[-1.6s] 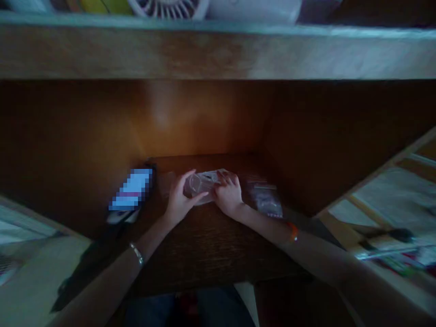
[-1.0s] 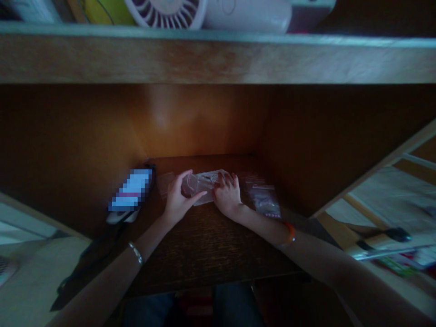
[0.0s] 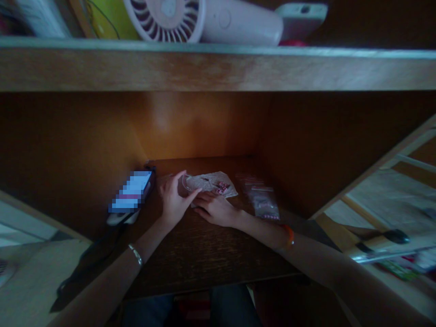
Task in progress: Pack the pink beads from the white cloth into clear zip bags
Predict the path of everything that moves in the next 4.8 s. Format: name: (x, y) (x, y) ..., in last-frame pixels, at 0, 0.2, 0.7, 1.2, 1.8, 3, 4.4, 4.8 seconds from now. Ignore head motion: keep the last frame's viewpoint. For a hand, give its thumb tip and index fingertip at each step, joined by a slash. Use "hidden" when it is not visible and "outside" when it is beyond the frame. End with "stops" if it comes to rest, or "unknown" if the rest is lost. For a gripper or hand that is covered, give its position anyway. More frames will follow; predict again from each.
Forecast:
clear zip bag: (189, 186) (188, 186) (190, 186) (195, 188) (194, 188) (198, 193) (198, 192) (195, 190)
left hand: (199, 188)/(187, 172) (197, 187)/(186, 171) (199, 189)/(187, 171) (203, 194)/(195, 174) (203, 194)/(195, 174) (206, 201)/(198, 187) (205, 199)/(198, 183) (202, 196)/(195, 181)
right hand: (197, 209)/(193, 204) (198, 206)/(192, 202) (212, 189)/(212, 191) (207, 194)/(203, 193) (207, 195)/(201, 192) (208, 186)/(205, 186) (209, 186)/(206, 186) (208, 187)/(205, 181)

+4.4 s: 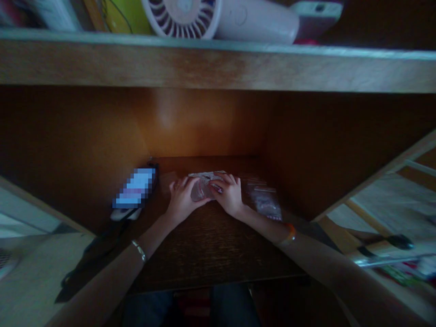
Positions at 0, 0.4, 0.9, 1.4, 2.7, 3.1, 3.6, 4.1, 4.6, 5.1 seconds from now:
clear zip bag: (200, 191) (198, 189) (196, 186) (196, 187) (197, 196) (201, 196) (204, 196) (205, 196) stops
left hand: (208, 198)/(201, 181) (204, 195)/(198, 180) (203, 191)/(196, 177) (203, 191)/(196, 177) (204, 191)/(198, 179) (195, 183)/(193, 181) (197, 183)/(192, 186) (197, 183)/(194, 186) (199, 184)/(198, 187) (200, 186)/(198, 188)
right hand: (212, 185)/(209, 185) (211, 186)/(208, 180) (211, 192)/(211, 185) (213, 189)/(213, 190) (210, 186)/(206, 186) (212, 185)/(209, 179) (212, 182)/(211, 177) (212, 182)/(211, 177) (210, 184)/(209, 176) (209, 185)/(207, 176)

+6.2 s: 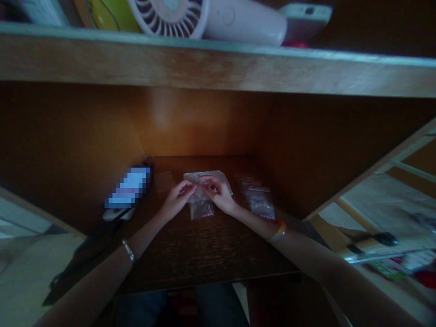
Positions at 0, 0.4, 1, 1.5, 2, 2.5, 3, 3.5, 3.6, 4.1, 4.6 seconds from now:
clear zip bag: (201, 203) (200, 204) (200, 207) (220, 222) (263, 212) (264, 204) (267, 206) stops
left hand: (196, 188)/(195, 191) (197, 189)/(197, 191) (197, 191)/(199, 193) (220, 205)/(221, 210) (255, 203)/(257, 199) (224, 178)/(225, 175) (173, 191)/(174, 190) (175, 193)/(177, 188) (172, 192)/(176, 187) (166, 189)/(171, 184) (167, 191)/(172, 188)
right hand: (202, 187)/(198, 180) (202, 189)/(196, 182) (200, 191)/(193, 187) (226, 207)/(221, 205) (272, 199)/(264, 197) (264, 185)/(253, 172) (187, 199)/(176, 194) (184, 197)/(174, 193) (185, 197)/(176, 194) (191, 199)/(183, 197) (192, 198)/(185, 197)

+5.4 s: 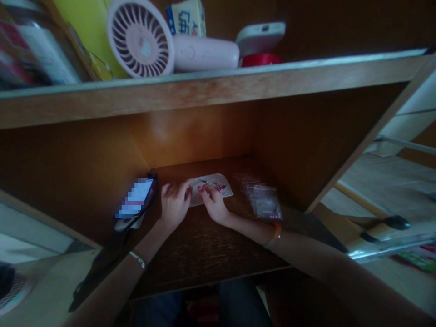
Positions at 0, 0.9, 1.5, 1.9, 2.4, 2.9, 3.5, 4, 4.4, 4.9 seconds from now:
clear zip bag: (193, 189) (197, 193) (197, 193) (198, 196) (198, 194) (195, 193) (197, 192) (195, 192) (195, 189) (194, 188)
left hand: (189, 189)/(192, 184) (196, 195)/(197, 192) (195, 193)/(198, 194) (198, 196)/(200, 197) (197, 197)/(199, 199) (194, 198)/(197, 198) (193, 196)/(197, 198) (194, 198)/(195, 200) (190, 194)/(190, 197) (193, 194)/(192, 199)

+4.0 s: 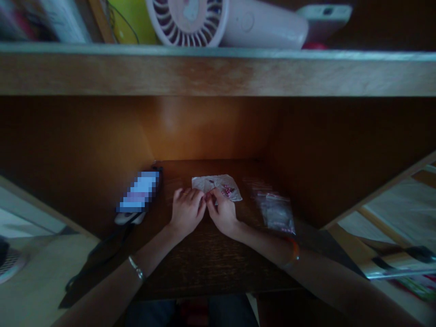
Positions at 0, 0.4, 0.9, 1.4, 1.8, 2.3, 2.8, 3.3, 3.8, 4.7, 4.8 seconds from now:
left hand: (202, 199)/(203, 202) (200, 194)/(199, 197) (203, 195)/(201, 200) (204, 203)/(210, 192) (205, 207)/(209, 184) (209, 203)/(204, 185) (208, 202)/(202, 187) (208, 201)/(202, 192) (209, 199)/(199, 186) (211, 205)/(202, 191) (211, 205)/(203, 193)
right hand: (209, 197)/(207, 199) (210, 197)/(211, 199) (210, 195)/(205, 194) (208, 199)/(204, 186) (204, 202)/(200, 189) (222, 183)/(215, 181) (217, 187)/(215, 186) (217, 185)/(212, 182) (219, 189)/(219, 187) (215, 193)/(213, 194) (216, 192)/(213, 194)

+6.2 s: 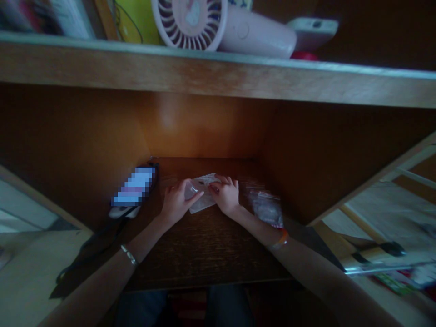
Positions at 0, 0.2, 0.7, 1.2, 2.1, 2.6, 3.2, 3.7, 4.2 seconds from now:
left hand: (201, 193)/(194, 182) (204, 199)/(198, 183) (194, 184)/(193, 177) (205, 199)/(200, 195) (201, 190)/(198, 184) (200, 189)/(196, 183) (193, 184)/(194, 179) (205, 199)/(200, 181) (197, 187)/(194, 176)
right hand: (211, 187)/(209, 188) (206, 186)/(204, 184) (214, 181)/(209, 178) (233, 209)/(230, 206) (209, 189)/(205, 184) (209, 196)/(207, 193) stops

